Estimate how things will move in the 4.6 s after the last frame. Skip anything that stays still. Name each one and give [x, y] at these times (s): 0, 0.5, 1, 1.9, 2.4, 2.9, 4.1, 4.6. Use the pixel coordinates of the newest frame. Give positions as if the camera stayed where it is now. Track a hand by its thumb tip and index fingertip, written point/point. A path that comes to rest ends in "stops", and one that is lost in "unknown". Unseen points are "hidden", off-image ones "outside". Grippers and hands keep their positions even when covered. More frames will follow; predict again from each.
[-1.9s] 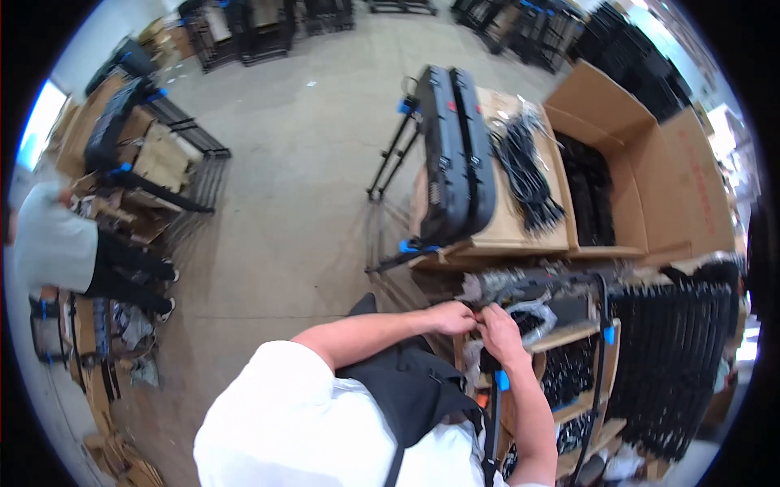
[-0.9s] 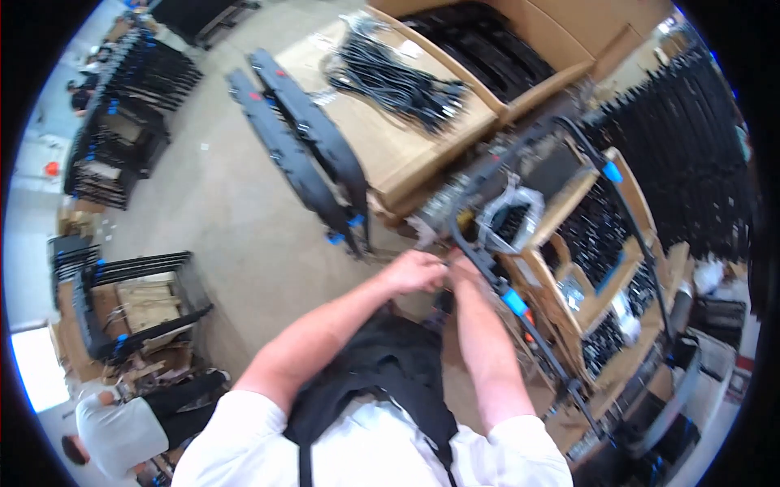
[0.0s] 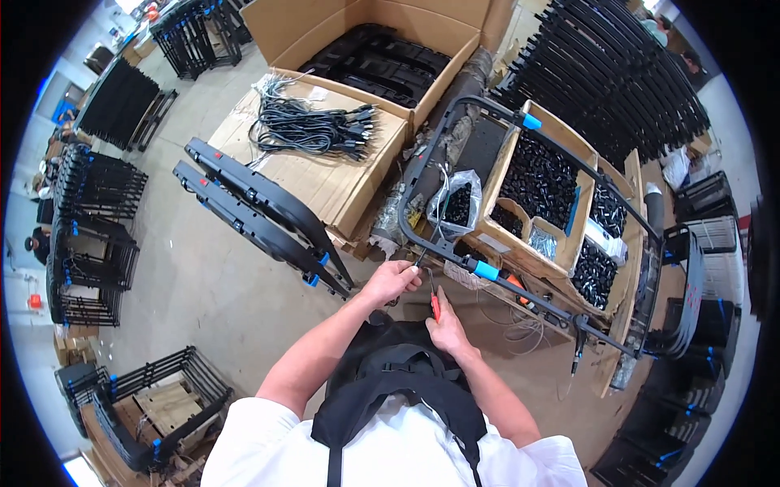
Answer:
red-handled pliers: [435, 302] [425, 299] [424, 299] [415, 283] [409, 278] [427, 287] [430, 260] [430, 260]
black power cord: [417, 263] [414, 266] [412, 269] [394, 272] stops
left hand: [416, 269]/[419, 275] [412, 271]/[413, 281] [410, 269]/[408, 277] [441, 228]/[428, 225] [444, 220]/[431, 223] [443, 219]/[430, 225] [440, 207]/[438, 195] [428, 203]/[417, 184]
right hand: [430, 320]/[443, 286] [426, 321]/[433, 282] [416, 326]/[431, 282] [404, 303]/[428, 269] [389, 296]/[429, 266] [411, 307]/[425, 281] [483, 287]/[470, 283] [388, 73]/[380, 65]

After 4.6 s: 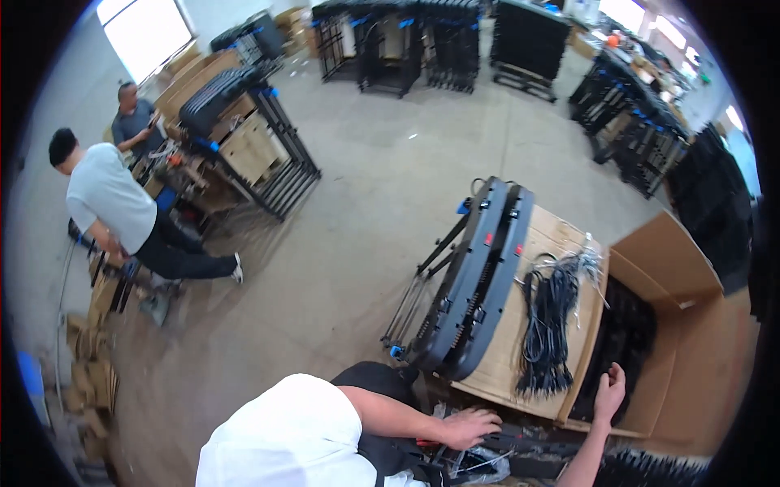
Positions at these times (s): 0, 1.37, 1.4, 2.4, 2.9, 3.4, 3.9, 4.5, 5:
black vented plastic cover: hidden [699, 378] [702, 386] [516, 447] stops
left hand: [480, 442]/[498, 430] [476, 439]/[497, 429] [478, 437]/[497, 427] [450, 438]/[461, 412] [444, 436]/[457, 410] [404, 476]/[407, 475] [422, 457]/[425, 454] [428, 470]/[424, 469] [440, 471]/[435, 477]
right hand: [606, 376]/[614, 365] [693, 384]/[704, 380] [698, 395]/[708, 392] [532, 453]/[534, 447] [530, 452]/[530, 444] outside outside outside outside

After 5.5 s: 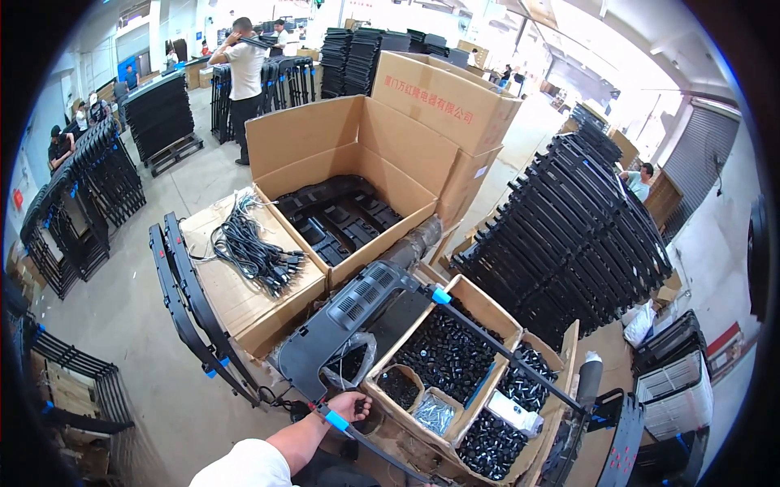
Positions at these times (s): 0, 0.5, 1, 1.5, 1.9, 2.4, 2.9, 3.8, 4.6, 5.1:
orange pneumatic screwdriver: [410, 463] [430, 440] [412, 428] [390, 394] [380, 370] [373, 328] [365, 290] [364, 289] [354, 287] [348, 283]
handful of small black screws: [361, 407] [364, 407] [317, 438] [327, 388] [335, 371] [336, 351] [336, 356] hidden hidden hidden
left hand: [365, 397]/[369, 403] [369, 397]/[376, 397] [322, 423]/[329, 427] [324, 369]/[334, 375] [332, 350]/[341, 355] [334, 327]/[345, 335] [336, 339]/[346, 342] [328, 322]/[327, 314] [330, 323]/[330, 315] [318, 320]/[323, 322]
right hand: outside/[448, 482] [406, 443]/[421, 419] [391, 431]/[402, 407] [369, 401]/[382, 373] [360, 374]/[376, 348] [355, 332]/[372, 308] [349, 294]/[363, 276] [348, 295]/[363, 278] [340, 294]/[352, 277] [335, 292]/[341, 278]

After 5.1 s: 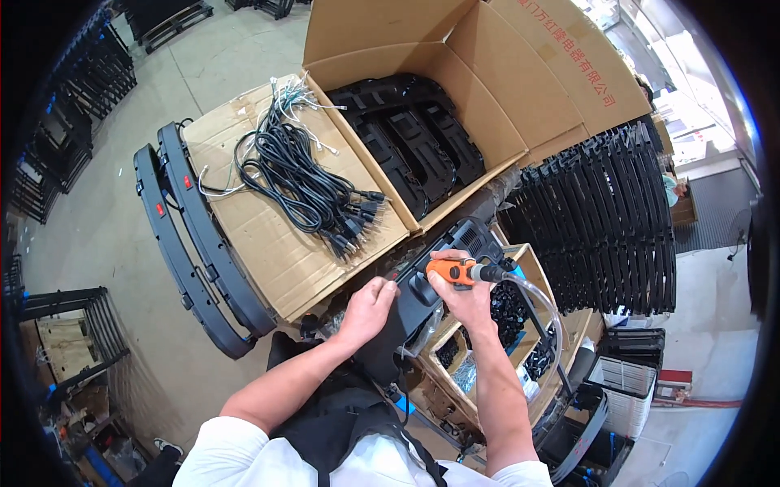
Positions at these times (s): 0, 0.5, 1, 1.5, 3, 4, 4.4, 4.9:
orange pneumatic screwdriver: [455, 272] [484, 300] [455, 428] [449, 438] [426, 414] [438, 417] [444, 417] [437, 416]
handful of small black screws: hidden [392, 383] [380, 420] [384, 419] hidden [360, 399] [363, 400] [358, 390]
left hand: [393, 292]/[395, 292] [402, 362]/[412, 363] [376, 397]/[388, 402] [383, 395]/[395, 401] [377, 367]/[391, 352] [363, 381]/[374, 379] [373, 382]/[377, 381] [364, 368]/[371, 374]
right hand: [432, 276]/[440, 256] [459, 306]/[474, 275] [438, 435]/[446, 410] [429, 442]/[441, 420] [404, 414]/[417, 392] [414, 418]/[427, 394] [422, 421]/[438, 393] [415, 419]/[431, 393]

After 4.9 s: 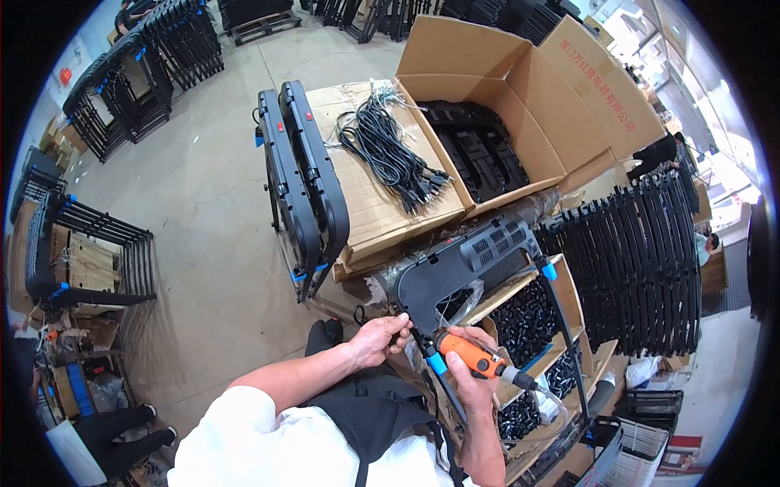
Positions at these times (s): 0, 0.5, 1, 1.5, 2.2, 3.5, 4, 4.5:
orange pneumatic screwdriver: [472, 357] [464, 361] [463, 359] [466, 350] [448, 327] [442, 313] [475, 316] [476, 290]
handful of small black screws: [395, 340] [402, 340] [407, 345] [394, 357] [392, 357] [387, 342] [413, 309] [420, 307]
left hand: [406, 317]/[410, 326] [409, 319]/[417, 325] [407, 323]/[420, 331] [403, 336]/[412, 347] [401, 339]/[413, 346] [394, 318]/[402, 326] [417, 285]/[422, 293] [423, 287]/[432, 293]
right hand: [450, 357]/[470, 331] [441, 362]/[458, 336] [440, 359]/[456, 334] [444, 349]/[462, 323] [425, 327]/[437, 301] [424, 320]/[434, 294] [454, 318]/[470, 290] [453, 292]/[469, 267]

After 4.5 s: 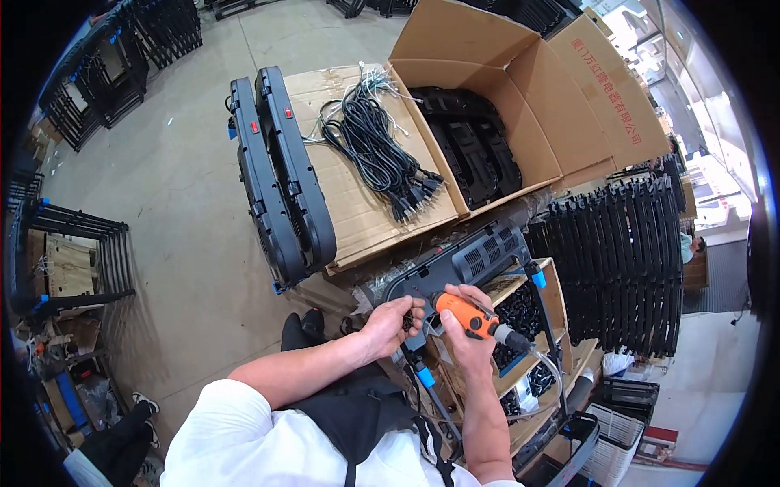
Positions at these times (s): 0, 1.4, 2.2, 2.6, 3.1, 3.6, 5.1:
orange pneumatic screwdriver: [469, 315] [463, 301] [572, 317] [582, 286] [576, 269] [565, 261] [560, 256]
handful of small black screws: [408, 320] [393, 314] [505, 307] [497, 308] [480, 308] [492, 295] hidden
left hand: [412, 300]/[420, 306] [401, 286]/[407, 298] [510, 286]/[516, 296] [507, 295]/[511, 297] [487, 295]/[490, 298] [501, 285]/[505, 285] [508, 279]/[511, 285]
right hand: [446, 316]/[463, 289] [440, 298]/[459, 274] [560, 313]/[573, 297] [572, 282]/[579, 272] [567, 266]/[573, 257] [556, 260]/[563, 251] [550, 257]/[552, 248]

